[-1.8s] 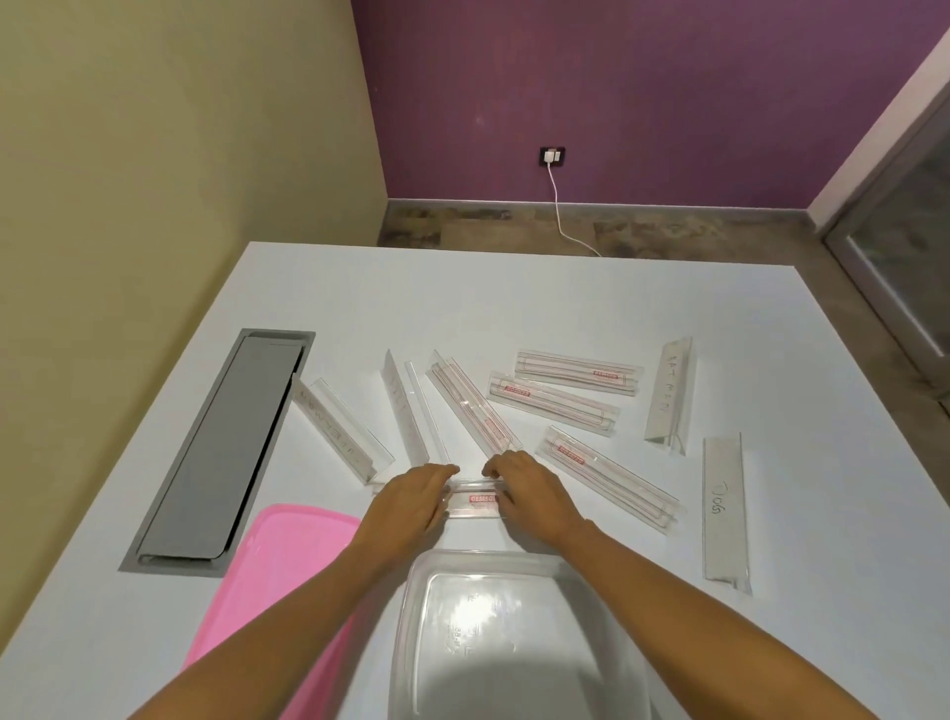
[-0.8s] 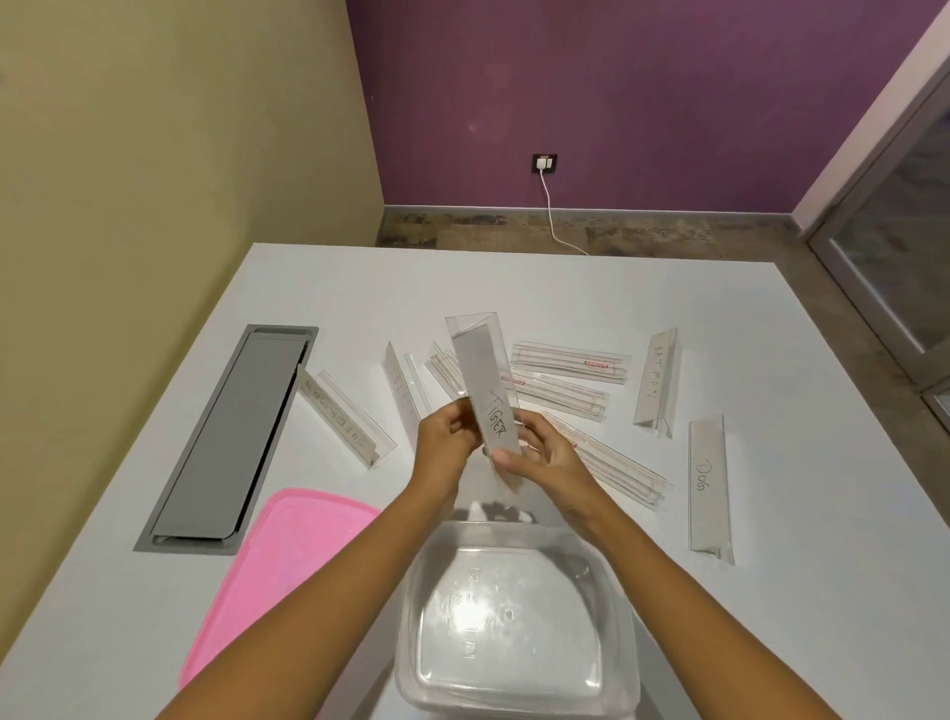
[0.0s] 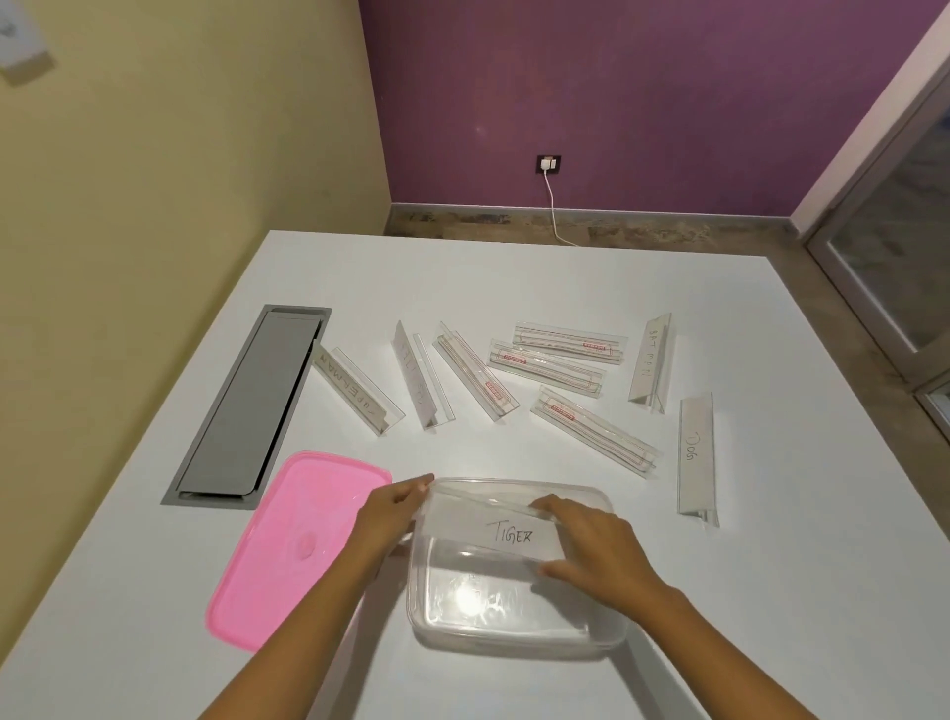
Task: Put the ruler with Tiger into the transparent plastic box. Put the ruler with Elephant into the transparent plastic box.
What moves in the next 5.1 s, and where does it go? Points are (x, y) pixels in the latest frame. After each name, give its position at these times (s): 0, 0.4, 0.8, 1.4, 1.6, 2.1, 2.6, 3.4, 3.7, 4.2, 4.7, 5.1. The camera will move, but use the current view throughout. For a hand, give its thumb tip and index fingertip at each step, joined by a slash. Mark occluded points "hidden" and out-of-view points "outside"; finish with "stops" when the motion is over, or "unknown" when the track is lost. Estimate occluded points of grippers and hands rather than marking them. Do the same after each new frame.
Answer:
clear ruler labeled Tiger: (496, 527) (493, 542) (504, 543) (514, 553) (514, 553) (514, 553) (514, 553) (514, 553) (514, 553) hidden hidden hidden
clear ruler labeled Elephant: (595, 432) (595, 432) (595, 432) (595, 432) (579, 423) (578, 425) (559, 408) (526, 499) (508, 532) (503, 549) (512, 553) (512, 553)
left hand: (429, 487)/(435, 477) (431, 503)/(436, 486) (430, 502)/(434, 484) (428, 498)/(432, 481) (429, 498)/(432, 481) (429, 498)/(431, 481) (468, 476)/(433, 417) (482, 523)/(500, 462) (436, 478)/(446, 446) (427, 501)/(439, 474) stops
right hand: (536, 568)/(532, 506) (539, 567)/(531, 512) (553, 568)/(540, 524) (568, 457)/(574, 432) (599, 447)/(609, 416) (611, 441)/(617, 435) (596, 413)/(610, 418) (551, 536)/(538, 470) (541, 554)/(530, 498) (535, 570)/(519, 517) (622, 457)/(618, 436) (672, 481)/(720, 496)

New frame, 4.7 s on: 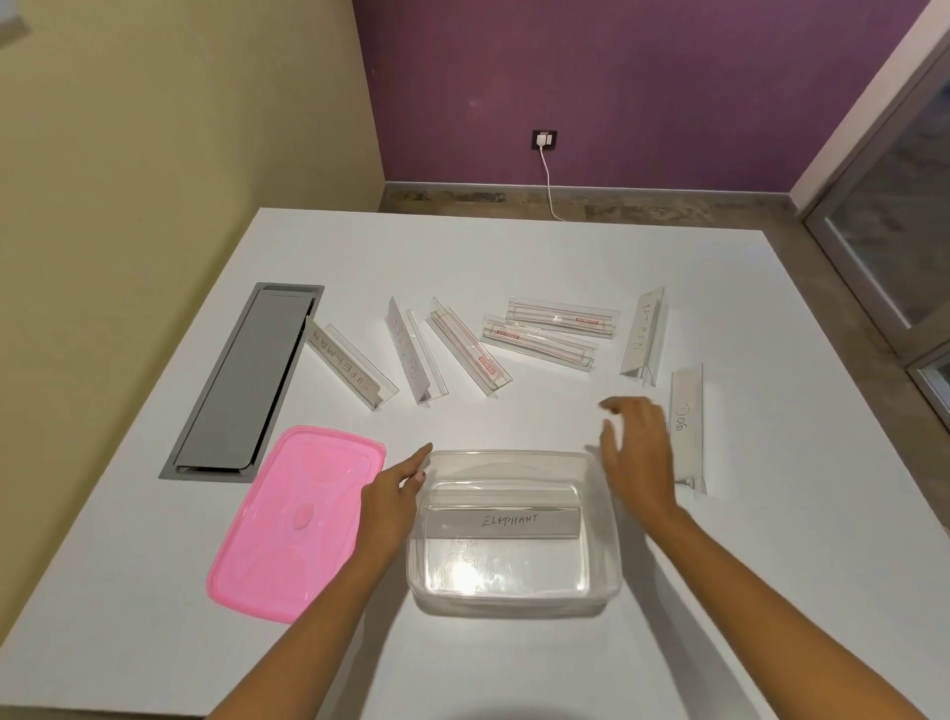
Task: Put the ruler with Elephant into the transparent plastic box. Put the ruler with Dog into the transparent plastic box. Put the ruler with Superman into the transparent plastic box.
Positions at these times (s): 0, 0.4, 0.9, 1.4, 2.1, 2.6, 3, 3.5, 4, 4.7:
clear ruler labeled Dog: (687, 426) (685, 421) (692, 423) (687, 409) (514, 476) (510, 508) (508, 514) (500, 516) (489, 506) (489, 506)
clear ruler labeled Superman: (350, 364) (350, 364) (350, 364) (350, 364) (350, 364) (350, 364) (350, 364) (350, 364) (358, 362) (392, 356)
left hand: (420, 471)/(429, 443) (423, 469)/(431, 446) (423, 468)/(432, 446) (423, 462)/(418, 436) (452, 453)/(444, 464) (437, 501)/(440, 481) (434, 513)/(446, 501) (433, 476)/(447, 486) (355, 381)/(365, 356) (388, 338)/(391, 341)
right hand: (611, 425)/(608, 405) (662, 450)/(708, 464) (711, 477)/(710, 475) (693, 464)/(691, 460) (584, 496)/(573, 468) (593, 504)/(566, 492) (575, 510)/(550, 485) (570, 512)/(549, 483) (514, 445)/(504, 446) (518, 433)/(510, 429)

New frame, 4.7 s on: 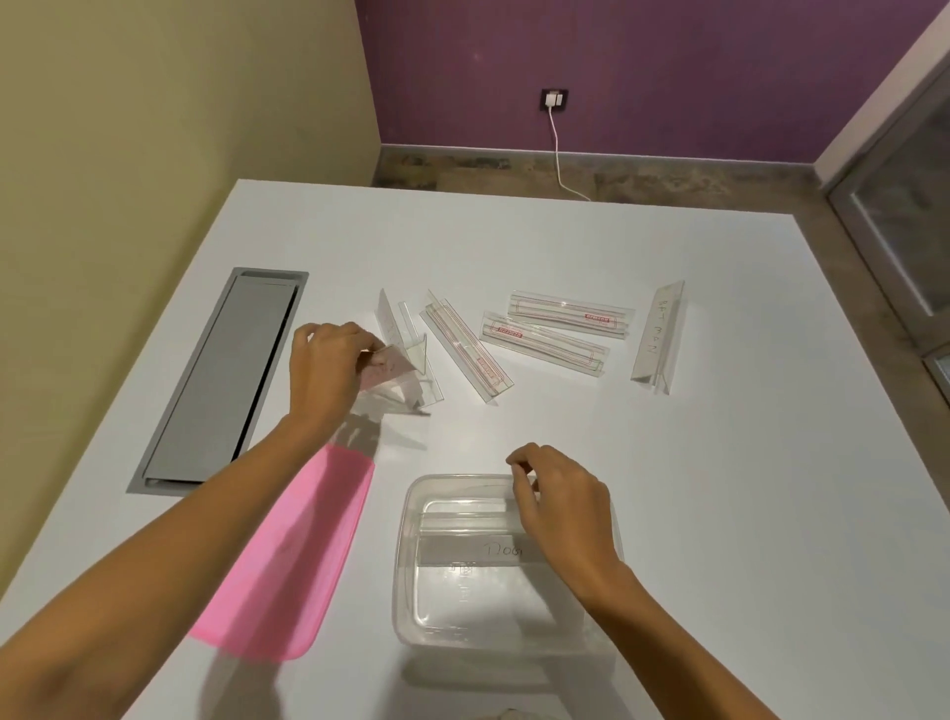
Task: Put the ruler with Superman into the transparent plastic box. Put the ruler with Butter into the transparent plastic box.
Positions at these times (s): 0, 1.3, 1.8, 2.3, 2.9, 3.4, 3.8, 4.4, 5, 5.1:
clear ruler labeled Superman: (378, 370) (498, 537) (497, 545) (509, 547) stops
clear ruler labeled Butter: (404, 334) (404, 334) (404, 334) (404, 334) (403, 349) (405, 350) (451, 335) (513, 397) (531, 413) (511, 423)
left hand: (374, 349)/(377, 351) (436, 580)/(464, 542) (439, 572)/(460, 548) (410, 498)/(412, 475) (409, 495)/(415, 477) (410, 497)/(414, 476) (423, 477)/(404, 444) (536, 432)/(541, 417) (518, 433)/(525, 439) (511, 427)/(520, 425)
right hand: (520, 465)/(510, 459) (531, 560)/(520, 500) (532, 552)/(522, 508) (482, 431)/(477, 433) (419, 383)/(437, 373) (452, 381)/(445, 382) (513, 359)/(504, 354) (628, 395)/(600, 381) (557, 429)/(616, 353) (541, 446)/(612, 360)

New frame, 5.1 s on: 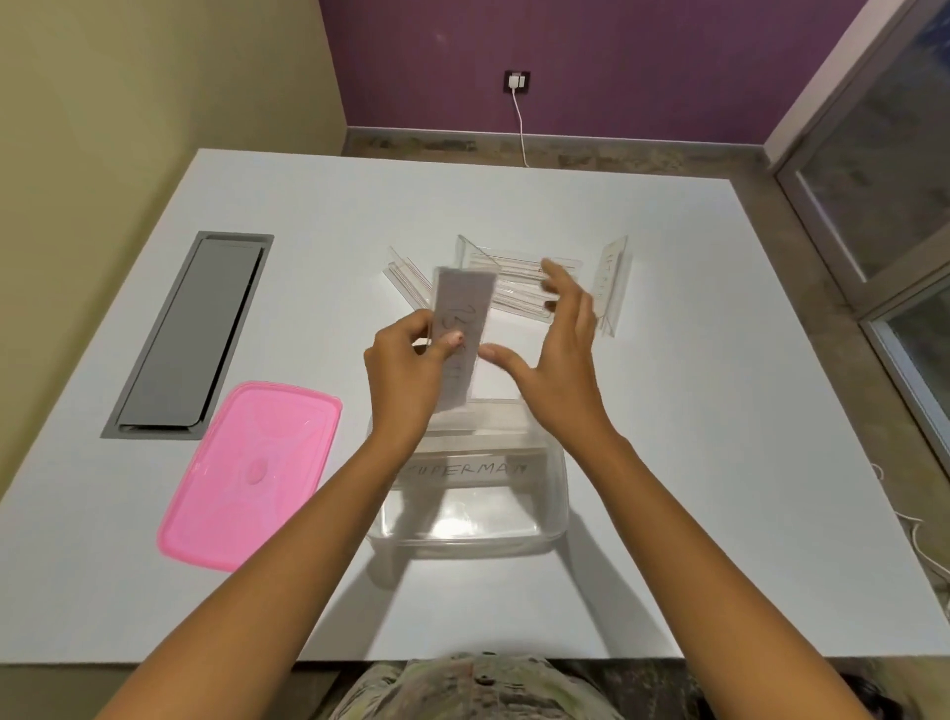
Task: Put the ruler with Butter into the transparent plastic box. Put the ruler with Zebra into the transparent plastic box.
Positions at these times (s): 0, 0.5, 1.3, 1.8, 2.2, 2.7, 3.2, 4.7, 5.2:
clear ruler labeled Butter: (457, 336) (449, 371) (458, 459) stops
clear ruler labeled Zebra: (411, 282) (411, 282) (411, 282) (411, 282) (411, 282) (421, 289) (453, 261) (459, 500) (457, 511)
left hand: (454, 333)/(461, 328) (425, 350)/(378, 330) (398, 451)/(428, 429) (384, 389)/(389, 380) (402, 392)/(413, 400) (401, 392)/(415, 401) (417, 345)/(413, 327) (373, 441)/(375, 404) (369, 445)/(373, 404)
right hand: (478, 344)/(538, 269) (477, 424)/(489, 367) (498, 470)/(475, 432) (478, 354)/(476, 361) (469, 307)/(459, 309) (450, 316)/(450, 319) (452, 322)/(451, 313) (527, 524)/(493, 467) (507, 523)/(479, 482)

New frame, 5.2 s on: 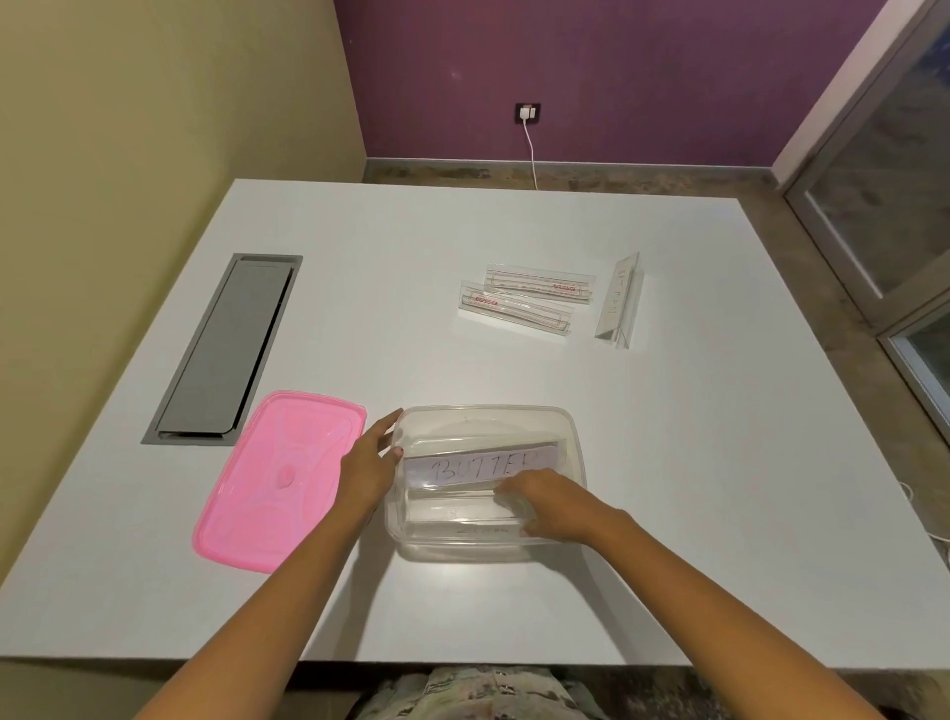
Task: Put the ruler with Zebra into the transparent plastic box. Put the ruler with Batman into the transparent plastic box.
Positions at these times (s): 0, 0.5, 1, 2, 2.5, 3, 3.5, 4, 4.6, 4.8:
clear ruler labeled Batman: (619, 300) (619, 300) (619, 294) (615, 309) (618, 320) (621, 310) (567, 338) (481, 507) (479, 522) (479, 522)
left hand: (395, 447)/(398, 409) (404, 444)/(399, 412) (473, 410)/(483, 401) (477, 404)/(488, 404) (477, 402)/(488, 402) (476, 403)/(487, 402) (450, 391)/(457, 372) (407, 412)/(409, 402) stops
right hand: (528, 526)/(499, 486) (530, 449)/(508, 442) (626, 335)/(613, 325) (601, 336)/(643, 329) (611, 352)/(651, 337) (628, 344)/(654, 328) (584, 380)/(596, 330) (531, 522)/(506, 465) (530, 519)/(511, 487) (527, 519)/(512, 491)

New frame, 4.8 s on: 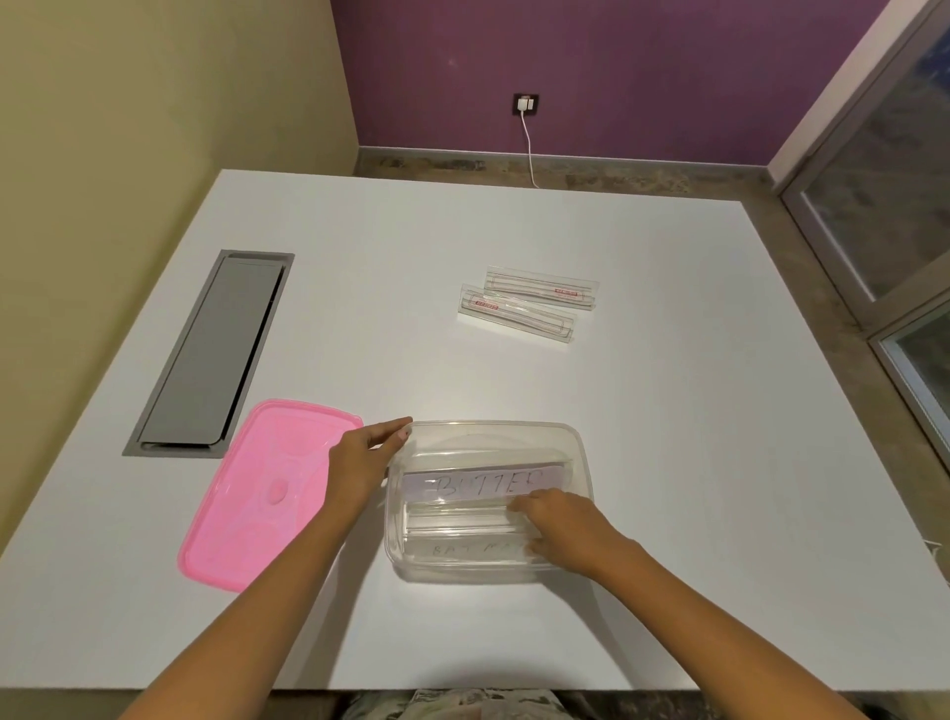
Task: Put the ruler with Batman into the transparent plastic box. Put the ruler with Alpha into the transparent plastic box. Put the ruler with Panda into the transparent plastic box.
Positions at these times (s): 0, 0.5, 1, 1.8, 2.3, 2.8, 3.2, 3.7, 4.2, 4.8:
clear ruler labeled Alpha: (517, 315) (517, 315) (506, 305) (511, 349) (501, 371) (505, 449) (485, 537) stops
left hand: (406, 429)/(406, 419) (421, 392)/(426, 391) (465, 315)/(464, 294) (457, 336)/(472, 304) (438, 374)/(436, 322) (405, 452)/(404, 415) (402, 451)/(403, 418) (402, 452)/(404, 418) (405, 440)/(407, 418) (450, 421)/(455, 418)
right hand: (531, 539)/(515, 509) (545, 360)/(535, 349) (546, 312)/(541, 308) (531, 377)/(529, 356) (542, 404)/(530, 364) (551, 482)/(536, 428) (528, 549)/(506, 500) (528, 537)/(505, 501) (535, 415)/(522, 411) (571, 294)/(571, 264)

